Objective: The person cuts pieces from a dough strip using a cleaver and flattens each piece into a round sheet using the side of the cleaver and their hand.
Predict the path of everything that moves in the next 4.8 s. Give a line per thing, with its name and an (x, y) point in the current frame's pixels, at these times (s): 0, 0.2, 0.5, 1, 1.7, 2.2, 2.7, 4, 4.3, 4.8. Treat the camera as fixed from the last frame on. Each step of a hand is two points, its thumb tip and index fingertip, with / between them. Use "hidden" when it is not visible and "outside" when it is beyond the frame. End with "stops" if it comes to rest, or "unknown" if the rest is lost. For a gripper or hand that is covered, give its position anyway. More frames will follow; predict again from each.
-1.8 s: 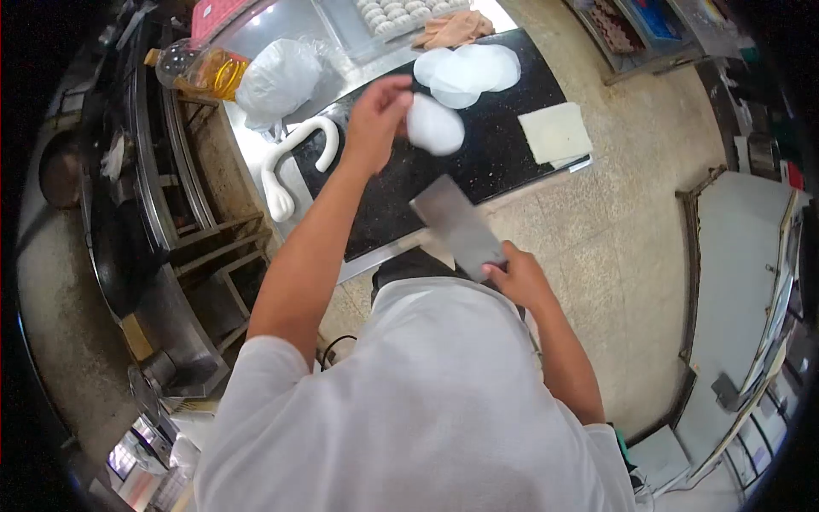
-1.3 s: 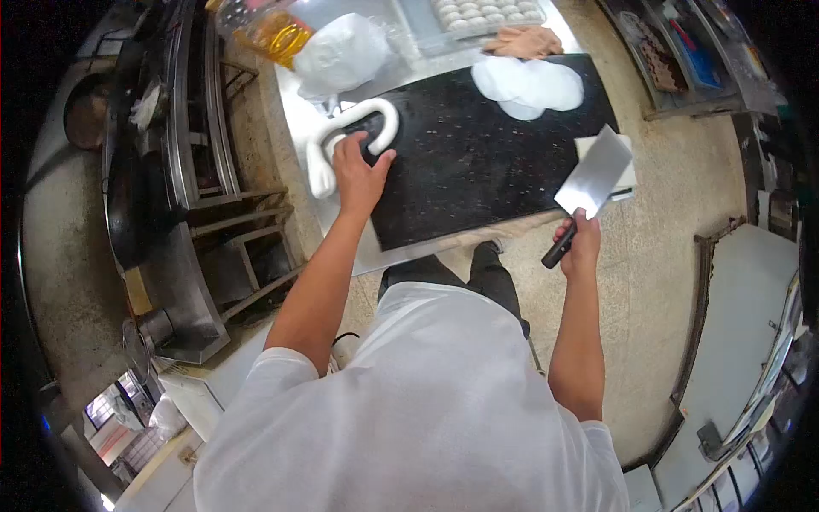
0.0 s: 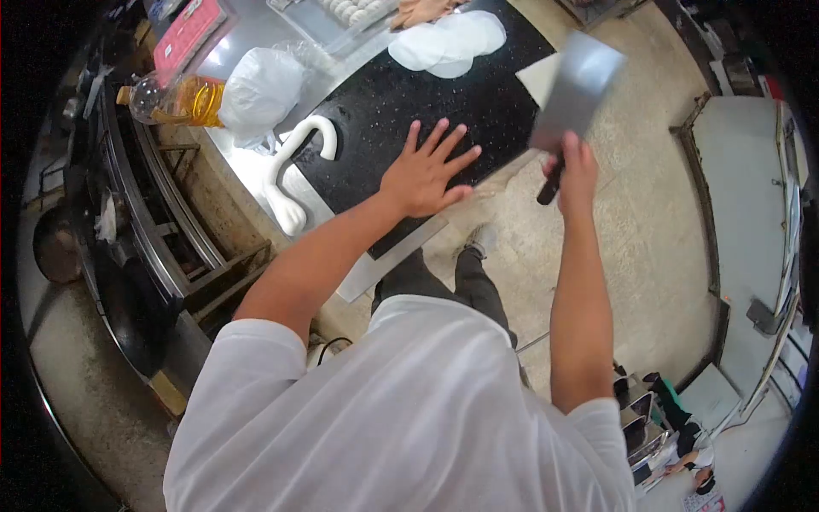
steel cleaver with black handle: (576, 93) (535, 123) (440, 234) (450, 211) (452, 175) (458, 174) (468, 174) (455, 236) (482, 202) (453, 201)
white dough piece: hidden (417, 208) (415, 202) (412, 191) (412, 191) (412, 191) (412, 191) (412, 191) (412, 184) (404, 150)
left hand: (468, 192)/(475, 151) (468, 178)/(472, 138) (450, 216)/(471, 180) (452, 226)/(483, 194) (473, 167)/(491, 130) (478, 163)/(494, 125) (488, 167)/(503, 127) (463, 184)/(438, 168) (428, 170)/(422, 151) (406, 124)/(401, 108)
right hand: (567, 136)/(558, 146) (538, 159)/(535, 173) (449, 238)/(466, 237) (447, 248)/(476, 230) (456, 212)/(488, 188) (459, 208)/(490, 191) (473, 207)/(501, 186) (449, 281)/(479, 267) (484, 258)/(504, 253) (496, 237)/(506, 222)

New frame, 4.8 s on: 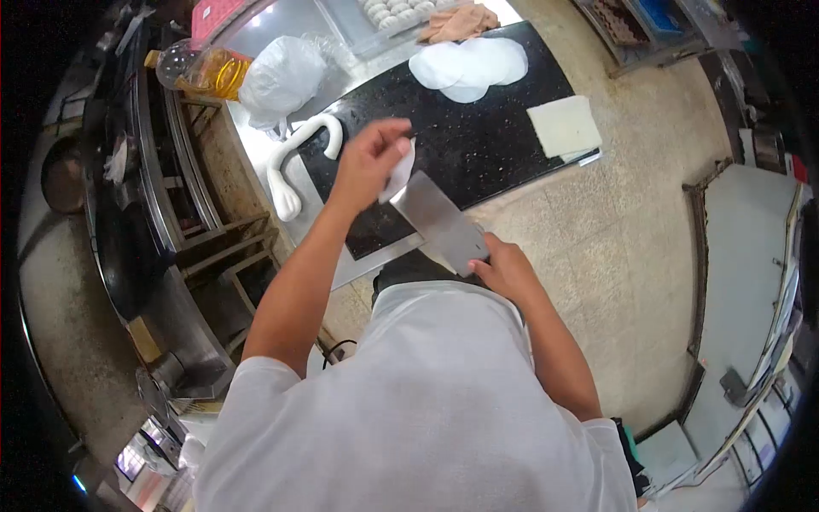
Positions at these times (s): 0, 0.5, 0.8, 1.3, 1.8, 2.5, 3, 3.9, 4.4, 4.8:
steel cleaver with black handle: (439, 221) (579, 146) (512, 167) (342, 182) (566, 229) (424, 234) (438, 228) (438, 241) stops
white dough piece: (398, 169) (425, 75) stops
white dough piece: hidden hidden hidden (317, 164) hidden hidden (404, 191) stops
left hand: (405, 144)/(405, 126) (369, 140)/(348, 117) (341, 156)/(326, 145) (311, 170)/(309, 162) (427, 220)/(439, 187) (439, 228)/(464, 194) (440, 241)/(475, 214) (446, 248)/(474, 222) (453, 249)/(481, 221) (449, 245)/(475, 217)
right hand: (473, 264)/(486, 252) (556, 191)/(553, 194) (506, 211)/(506, 215) (376, 228)/(380, 221) (548, 277)/(545, 271) (431, 251)/(445, 256) (431, 257)/(462, 248) (431, 276)/(466, 259) (440, 274)/(472, 258) (435, 278)/(461, 260)

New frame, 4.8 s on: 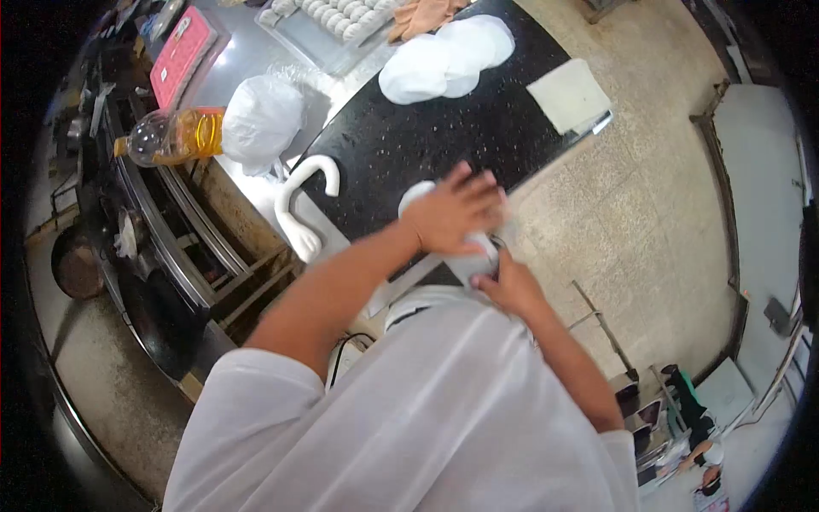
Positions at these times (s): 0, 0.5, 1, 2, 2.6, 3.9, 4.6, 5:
steel cleaver with black handle: (470, 247) (456, 242) (452, 245) (490, 198) (428, 175) (360, 213) (546, 241) (558, 141)
long white dough strip: (284, 193) (284, 193) (284, 193) (284, 193) (284, 193) (274, 208) (282, 195) (282, 195)
white dough piece: (417, 201) (417, 201) (417, 201) (417, 201) (423, 208) (397, 81) stops
left hand: (480, 249)/(500, 213) (468, 244)/(487, 202) (464, 244)/(491, 206) (507, 169)/(512, 118) (423, 202)/(420, 182) (325, 201)/(314, 193) (439, 241)/(440, 209) (475, 216)/(479, 171)
right hand: (472, 283)/(495, 258) (460, 273)/(485, 249) (457, 274)/(480, 255) (489, 241)/(519, 224) (458, 225)/(477, 215) (406, 251)/(411, 241) (554, 292)/(559, 291) (559, 182)/(555, 192)

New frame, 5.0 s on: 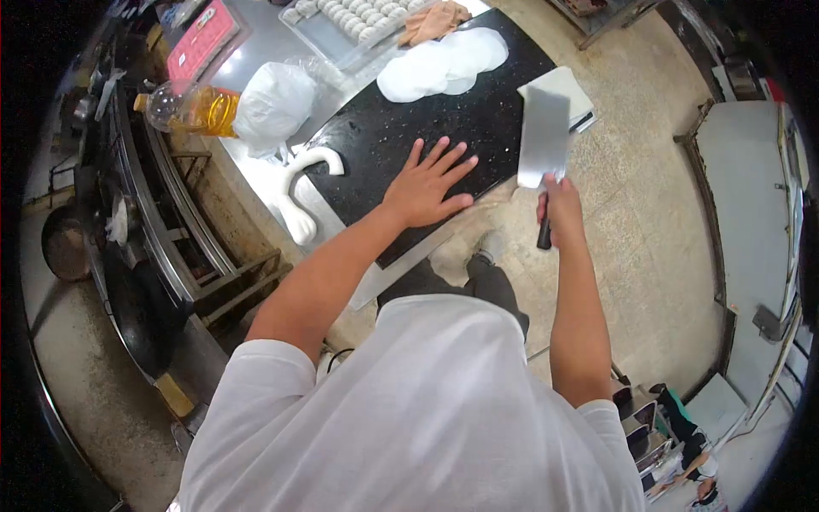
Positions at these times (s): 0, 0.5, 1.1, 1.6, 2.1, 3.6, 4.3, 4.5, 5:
steel cleaver with black handle: (545, 136) (458, 205) (443, 222) (450, 220) (454, 210) (481, 183) (433, 163) (432, 223) (570, 116)
white dough piece: hidden (413, 197) (413, 197) (413, 197) (413, 197) (413, 197) (407, 195) (407, 190) (399, 89)
left hand: (468, 202)/(473, 161) (474, 189)/(493, 150) (461, 216)/(487, 182) (467, 214)/(489, 178) (477, 201)/(492, 164) (504, 172)/(523, 135) (418, 178)/(418, 163) (409, 174)/(411, 158) (371, 124)/(348, 108)
right hand: (547, 173)/(543, 184) (466, 212)/(486, 217) (446, 252)/(472, 232) (453, 253)/(479, 233) (463, 242)/(486, 226) (483, 215)/(511, 202) (452, 217)/(470, 205) (454, 244)/(466, 225) (570, 161)/(569, 167)

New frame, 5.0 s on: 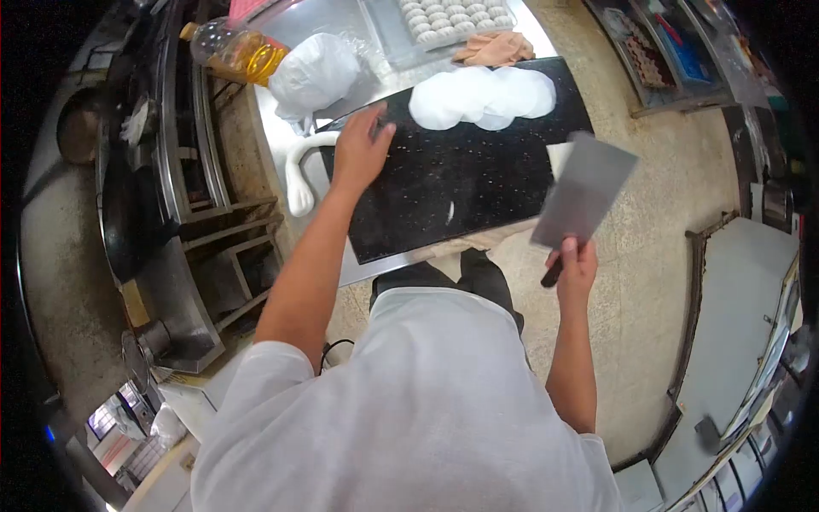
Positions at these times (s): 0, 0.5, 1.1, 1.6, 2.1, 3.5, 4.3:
steel cleaver with black handle: (585, 193) (444, 192) (413, 248) (589, 177) (430, 253) (441, 266) (482, 217)
white dough piece: hidden hidden (356, 178) hidden hidden (422, 212) (422, 212)
left hand: (397, 131)/(381, 108) (341, 164)/(333, 153) (340, 175)/(336, 177) (472, 239)/(493, 204) (452, 250)/(483, 223) (449, 274)/(484, 256) (502, 223)/(531, 195)
right hand: (567, 235)/(564, 239) (451, 251)/(459, 252) (436, 296)/(447, 293) (573, 211)/(561, 216) (441, 267)/(456, 267) (434, 288)/(463, 277) (473, 255)/(503, 242)

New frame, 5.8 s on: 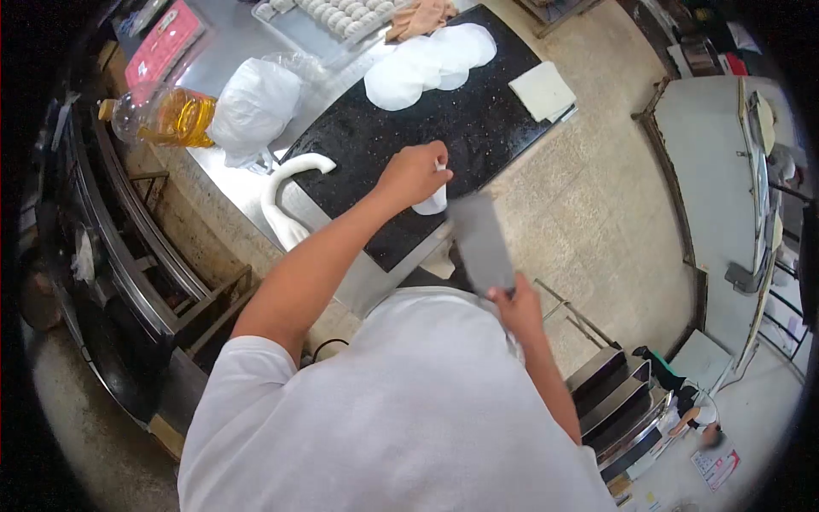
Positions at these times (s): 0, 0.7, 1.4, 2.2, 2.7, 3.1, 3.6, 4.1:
steel cleaver with black handle: (481, 243) (488, 184) (497, 135) (470, 229) (546, 111) (448, 233) (460, 213) (457, 203)
white dough piece: (433, 195) (412, 123) (382, 96) stops
left hand: (454, 180)/(437, 168) (390, 99)/(384, 88) (327, 168)/(305, 176) (397, 233)/(380, 233) (474, 202)/(478, 164) (459, 215)/(474, 177) (472, 216)/(489, 182) (470, 206)/(487, 170)
right hand: (488, 295)/(504, 279) (529, 214)/(535, 200) (513, 183)/(515, 187) (507, 269)/(510, 264) (550, 142)/(545, 157) (459, 230)/(469, 229) (465, 241)/(486, 226) (467, 234)/(489, 217)

